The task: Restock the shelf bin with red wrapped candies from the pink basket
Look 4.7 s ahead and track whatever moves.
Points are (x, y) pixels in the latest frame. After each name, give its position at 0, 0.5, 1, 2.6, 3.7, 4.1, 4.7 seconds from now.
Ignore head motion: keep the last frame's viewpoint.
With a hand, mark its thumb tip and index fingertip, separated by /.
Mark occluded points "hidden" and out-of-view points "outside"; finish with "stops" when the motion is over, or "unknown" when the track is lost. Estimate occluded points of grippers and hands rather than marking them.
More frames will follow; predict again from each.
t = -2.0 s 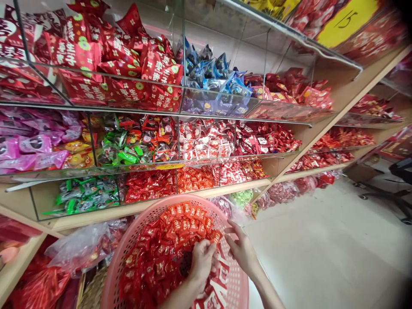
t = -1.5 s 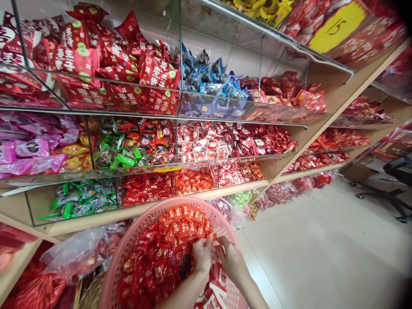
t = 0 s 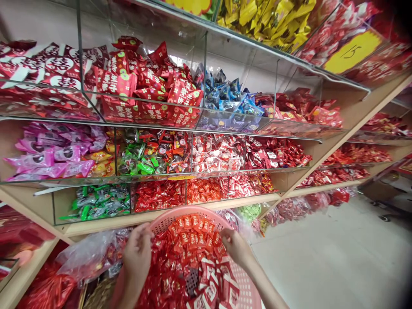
left hand: (149, 229)/(148, 226) (146, 233)/(140, 225) (146, 236)/(142, 224) (146, 236)/(144, 225) stops
right hand: (224, 236)/(220, 238) (213, 195)/(210, 192) (213, 194)/(210, 193) (230, 252)/(220, 243) (218, 244)/(216, 238) (221, 243)/(216, 237) (219, 247)/(216, 236)

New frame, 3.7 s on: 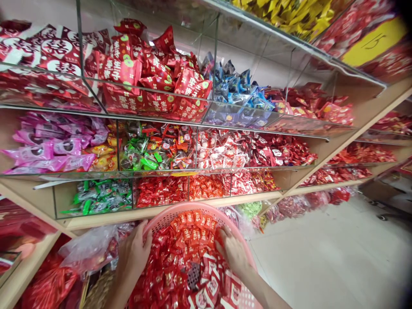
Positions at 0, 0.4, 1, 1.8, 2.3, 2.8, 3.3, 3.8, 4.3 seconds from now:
red-orange wrapped candy: hidden hidden hidden hidden hidden (218, 200) (218, 229) (221, 233) (220, 233)
right hand: (220, 240)/(218, 234) (223, 239)/(218, 233) (221, 243)/(218, 232) (219, 192)/(212, 191) (216, 190)/(211, 190) (218, 204)/(217, 190) (222, 229)/(220, 224) (222, 237)/(220, 226) (221, 238)/(219, 227)

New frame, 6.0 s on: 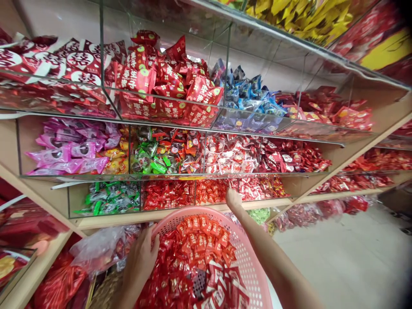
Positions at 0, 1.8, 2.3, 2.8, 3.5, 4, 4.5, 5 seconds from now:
red-orange wrapped candy: hidden (223, 250) (217, 251) (215, 247) hidden hidden hidden hidden

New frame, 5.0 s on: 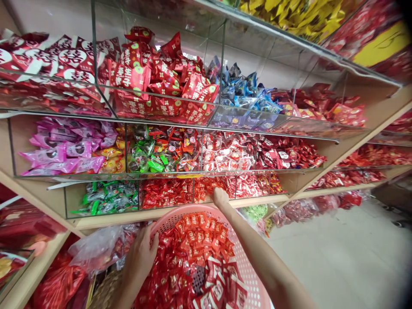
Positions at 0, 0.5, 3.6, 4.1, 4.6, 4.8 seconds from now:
right hand: (213, 195)/(212, 194) (224, 230)/(224, 232) unknown

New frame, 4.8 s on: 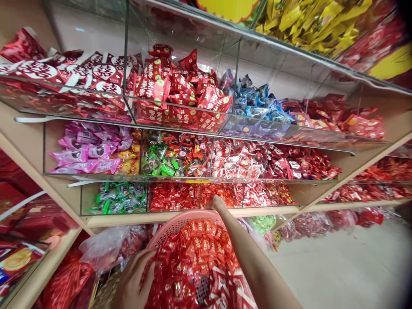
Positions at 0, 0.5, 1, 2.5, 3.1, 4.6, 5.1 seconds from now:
red-orange wrapped candy: hidden hidden (226, 211) (219, 233) hidden hidden hidden
right hand: (207, 208)/(210, 202) (212, 201)/(213, 200) (227, 207)/(228, 211) (221, 237)/(220, 242) (221, 202)/(221, 202) unknown

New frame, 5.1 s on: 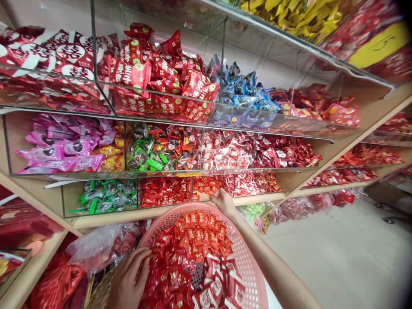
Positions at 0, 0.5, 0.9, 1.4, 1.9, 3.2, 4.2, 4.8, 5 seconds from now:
red-orange wrapped candy: (212, 196) (199, 219) (195, 216) (193, 217) hidden hidden hidden hidden hidden
left hand: (148, 262)/(151, 253) (148, 263)/(152, 254) (149, 262)/(152, 253) (148, 263)/(152, 253) (148, 262)/(152, 254) (206, 275)/(205, 276) (209, 273)/(209, 274) (210, 275)/(214, 275) (201, 274)/(201, 277)
right hand: (211, 197)/(215, 198) (200, 221)/(200, 216) (197, 218)/(197, 211) (193, 218)/(197, 210) (204, 242)/(204, 245) (248, 274)/(242, 274) (211, 265)/(205, 263) (215, 259)/(208, 260) (217, 259)/(206, 259)

